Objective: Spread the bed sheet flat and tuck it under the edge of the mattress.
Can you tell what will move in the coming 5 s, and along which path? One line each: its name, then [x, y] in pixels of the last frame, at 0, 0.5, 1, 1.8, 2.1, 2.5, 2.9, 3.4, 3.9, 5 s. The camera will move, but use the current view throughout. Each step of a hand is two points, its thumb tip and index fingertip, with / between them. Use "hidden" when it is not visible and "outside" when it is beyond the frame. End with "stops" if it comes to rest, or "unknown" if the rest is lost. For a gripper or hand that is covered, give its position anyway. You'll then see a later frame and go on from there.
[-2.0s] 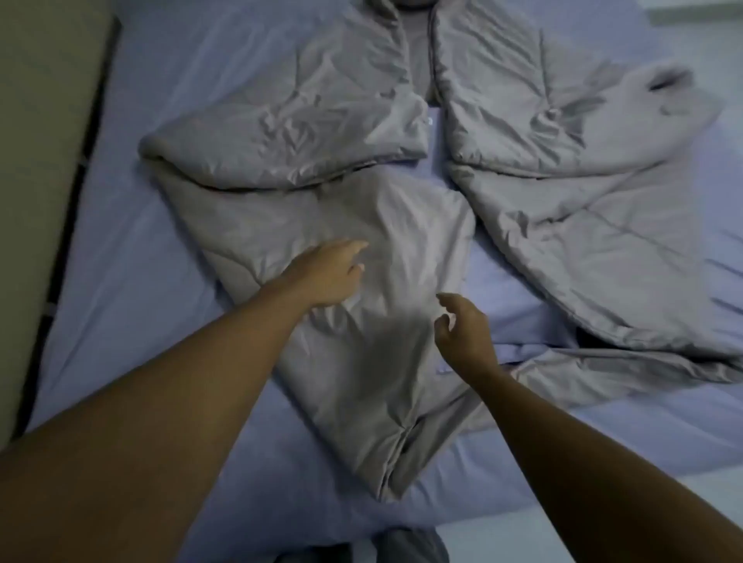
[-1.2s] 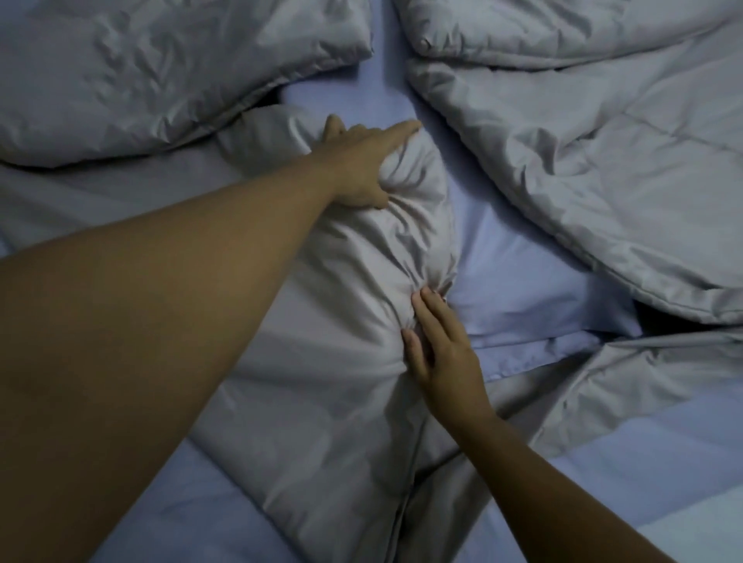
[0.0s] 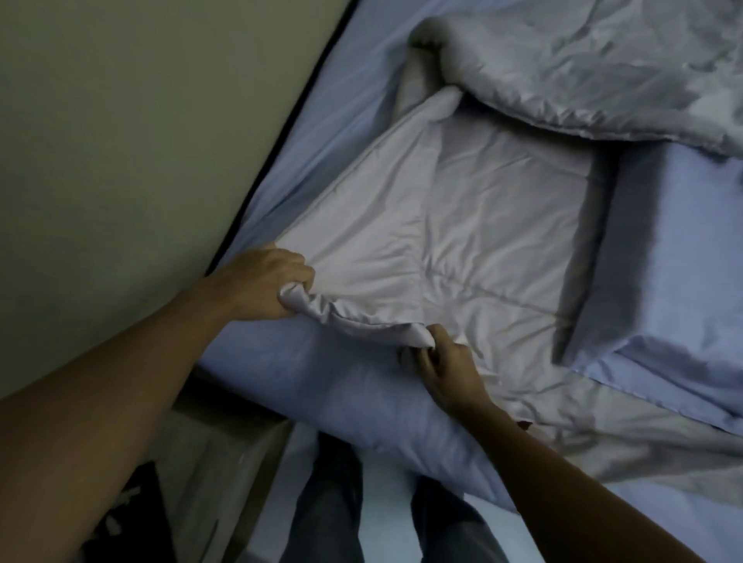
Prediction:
gray quilted comforter: [511, 221] [428, 265] [431, 280] [512, 268] stops
left hand: [298, 308]/[290, 303] [172, 352]/[183, 350] [246, 340]/[241, 309] [270, 353]/[277, 320] [357, 403]/[365, 374] outside/[624, 519] outside outside outside outside
right hand: [421, 346]/[421, 341] [303, 394]/[294, 376] [315, 393]/[316, 351] [340, 413]/[334, 378] [431, 448]/[423, 414] outside outside outside outside outside

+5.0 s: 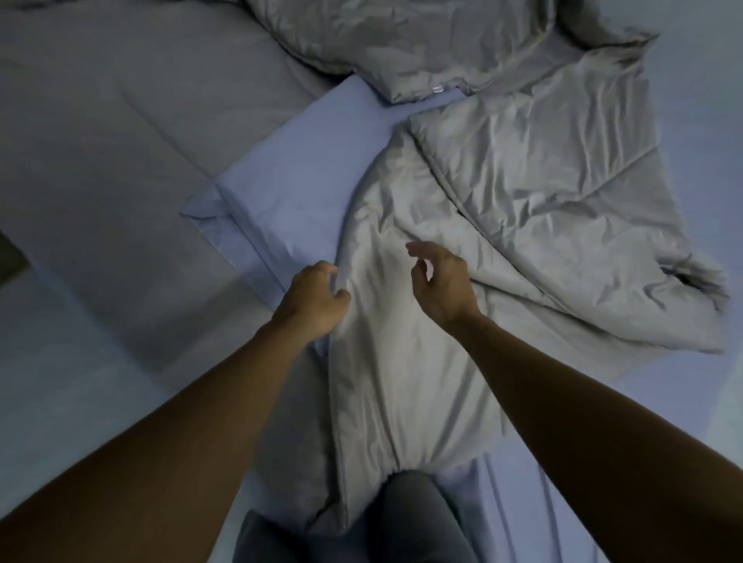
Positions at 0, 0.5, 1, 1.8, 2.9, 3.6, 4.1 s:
gray quilted comforter: [418, 209] [427, 267] [427, 283] [503, 375] outside [397, 242] [397, 242]
left hand: [344, 290]/[333, 270] [366, 279]/[346, 259] [376, 288]/[357, 275] [439, 541]/[452, 512] outside outside outside
right hand: [421, 264]/[409, 250] [380, 201]/[387, 159] [390, 232]/[402, 222] [552, 513]/[581, 515] outside outside outside

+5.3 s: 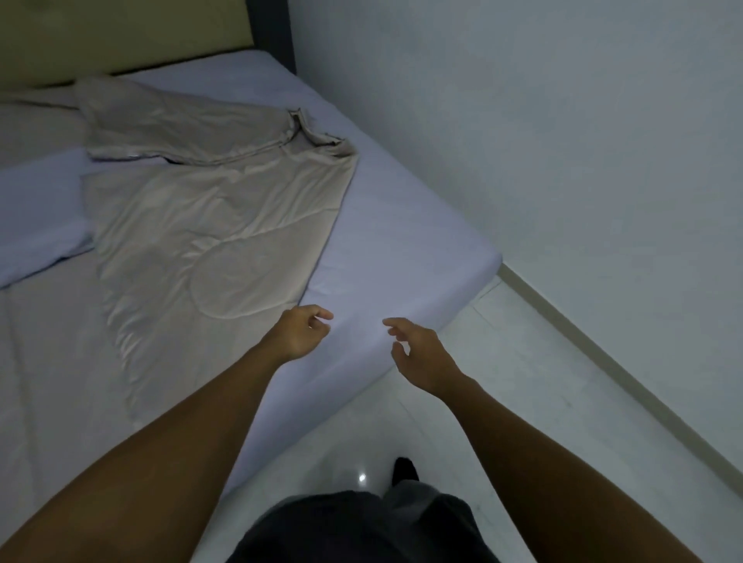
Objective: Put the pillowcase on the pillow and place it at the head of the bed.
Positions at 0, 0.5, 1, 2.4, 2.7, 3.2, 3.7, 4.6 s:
gray quilted comforter: [151, 244] [151, 244] [151, 244] [159, 277] [145, 264] [170, 248] [237, 233] [195, 244]
left hand: [326, 326]/[331, 318] [298, 258]/[307, 253] [205, 235]/[212, 233] [181, 254]/[176, 267] [221, 247]/[196, 253] [338, 250]/[314, 266] [447, 269]/[416, 267] [507, 284]/[499, 287]
right hand: [395, 343]/[386, 322] [378, 252]/[364, 242] [285, 202]/[270, 201] [146, 208]/[145, 196] [205, 198]/[195, 184] [345, 212]/[334, 205] [469, 205]/[452, 206] [581, 247]/[567, 240]

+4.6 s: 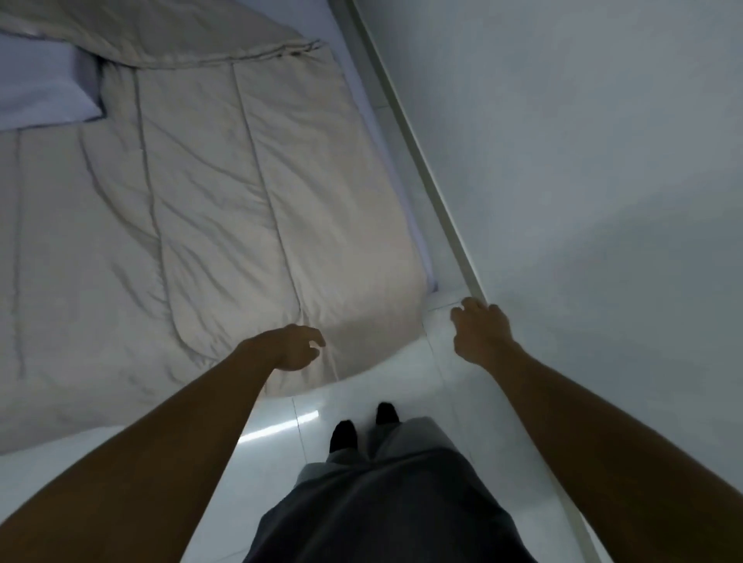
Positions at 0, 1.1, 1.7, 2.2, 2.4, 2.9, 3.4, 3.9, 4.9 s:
gray quilted comforter: [163, 186] [163, 186] [163, 186] [163, 186] [163, 186] [163, 186] [163, 186] [163, 186] [155, 152]
left hand: [319, 350]/[322, 346] [456, 104]/[455, 106] outside outside outside outside outside outside [171, 36]/[164, 53]
right hand: [462, 332]/[458, 313] [526, 90]/[515, 88] outside outside outside outside outside outside [75, 5]/[47, 3]

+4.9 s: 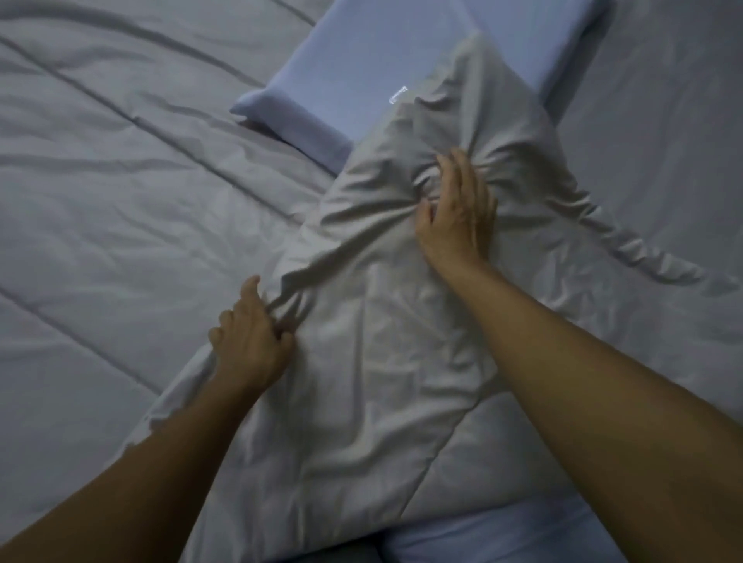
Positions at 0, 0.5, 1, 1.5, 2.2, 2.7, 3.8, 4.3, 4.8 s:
gray quilted comforter: [337, 232] [321, 227] [322, 284] [340, 526] outside outside outside outside outside
left hand: [290, 331]/[254, 282] [297, 383]/[290, 369] outside outside outside outside outside outside outside
right hand: [428, 203]/[447, 155] [428, 223]/[448, 187] [468, 550]/[495, 548] outside outside outside outside outside outside

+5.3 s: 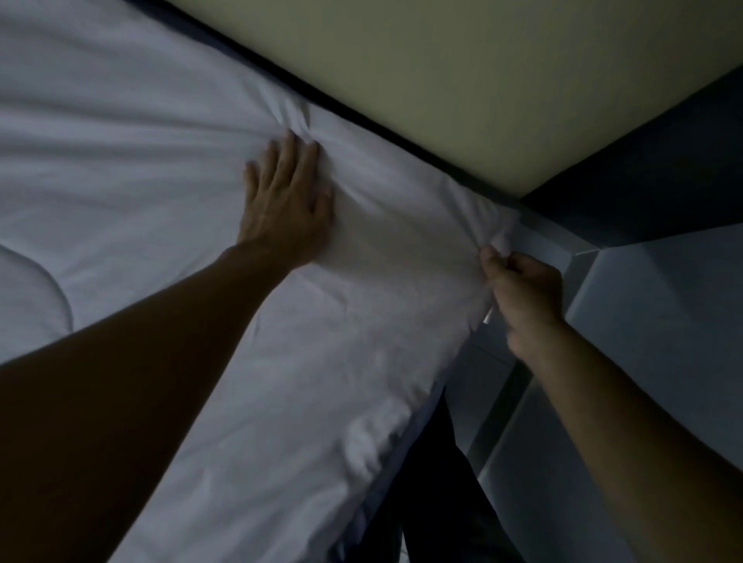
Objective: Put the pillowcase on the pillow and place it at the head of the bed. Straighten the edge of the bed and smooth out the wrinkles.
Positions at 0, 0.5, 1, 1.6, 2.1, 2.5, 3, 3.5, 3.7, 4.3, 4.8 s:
gray quilted comforter: [197, 232] [201, 269] [132, 303] outside [14, 351] [14, 351] [14, 351] [14, 351] [14, 351] [14, 351] outside
left hand: [331, 186]/[310, 141] [359, 233]/[341, 178] [320, 279]/[301, 225] [268, 518]/[255, 454] outside outside outside outside outside outside outside
right hand: [488, 242]/[487, 270] [470, 274]/[469, 283] [460, 311]/[463, 311] [409, 386]/[426, 381] [306, 556]/[281, 493] outside outside outside outside outside outside

